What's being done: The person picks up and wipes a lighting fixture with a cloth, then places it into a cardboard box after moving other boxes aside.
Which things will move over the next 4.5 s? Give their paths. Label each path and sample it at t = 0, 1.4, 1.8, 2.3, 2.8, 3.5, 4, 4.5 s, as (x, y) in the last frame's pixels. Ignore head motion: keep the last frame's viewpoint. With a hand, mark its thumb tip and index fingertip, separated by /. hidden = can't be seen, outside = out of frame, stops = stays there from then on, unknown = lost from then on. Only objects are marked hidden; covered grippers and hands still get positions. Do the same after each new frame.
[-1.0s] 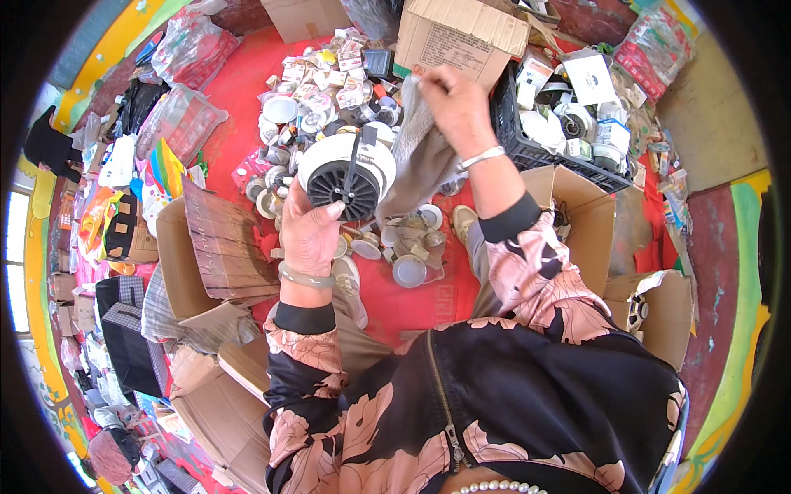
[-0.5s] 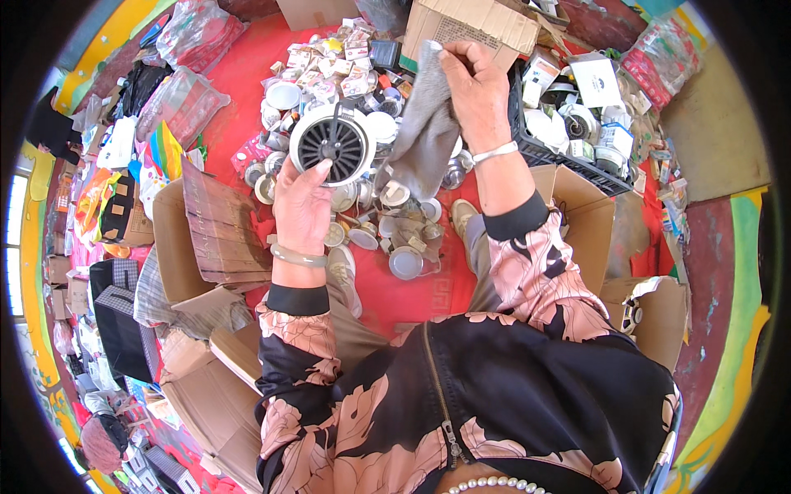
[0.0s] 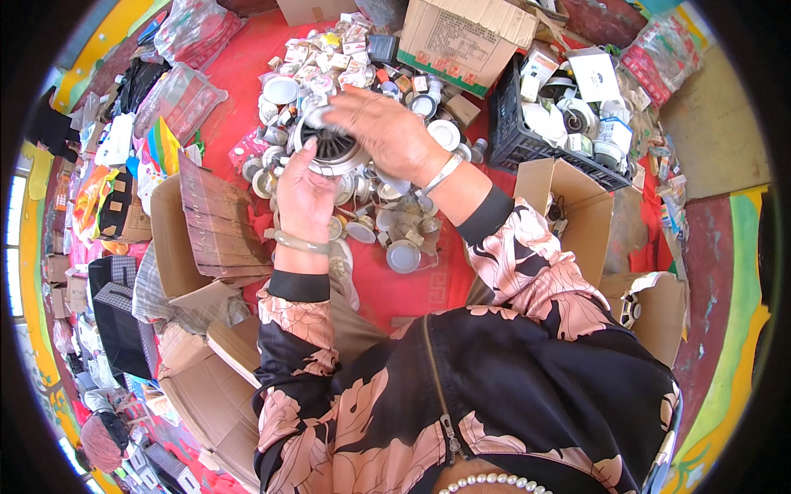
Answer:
round white downlight with black heat sink: (330, 138) (337, 105) (287, 137) (304, 135) (304, 144) (337, 141) (294, 142) (312, 130)
gray wiping cloth: (321, 119) (373, 151) (367, 174) (355, 89) (342, 107) (409, 111) (394, 127) (296, 168)
left hand: (310, 142)/(319, 129) (297, 133)/(317, 116) (226, 154)/(274, 111) (246, 164)/(290, 107) (252, 161)/(301, 126) (279, 136)/(323, 112) (232, 151)/(284, 114) (255, 148)/(291, 119)
right hand: (358, 126)/(336, 113) (370, 118)/(362, 100) (400, 100)/(387, 75) (364, 93)/(363, 59) (319, 176)/(290, 160) (352, 123)/(343, 108) (413, 104)/(412, 99) (327, 181)/(314, 174)

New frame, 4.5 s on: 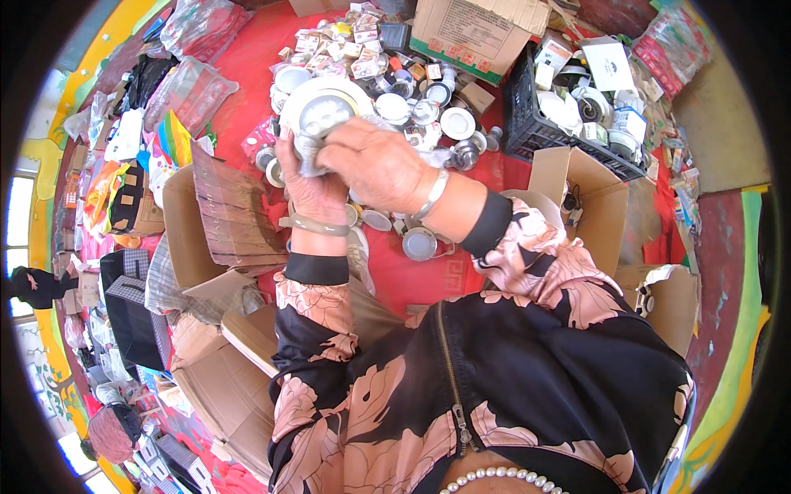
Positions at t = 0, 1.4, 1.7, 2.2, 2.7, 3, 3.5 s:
round white downlight with black heat sink: (326, 116) (339, 126) (352, 140) (329, 130) (281, 123) (308, 118) (485, 154)
gray wiping cloth: (311, 154) (443, 163) (422, 106) (401, 159) (414, 118) (369, 189) (457, 246)
left hand: (269, 135)/(305, 106) (278, 138)/(324, 103) (328, 133)/(348, 108) (306, 140)/(316, 107) (234, 147)/(292, 92) (253, 136)/(292, 95) (454, 131)/(461, 119)
right hand: (344, 167)/(331, 159) (431, 82)/(426, 78) (345, 121)/(318, 92) (369, 104)/(373, 102) (408, 73)/(409, 81) (346, 145)/(357, 144) (474, 212)/(509, 121)

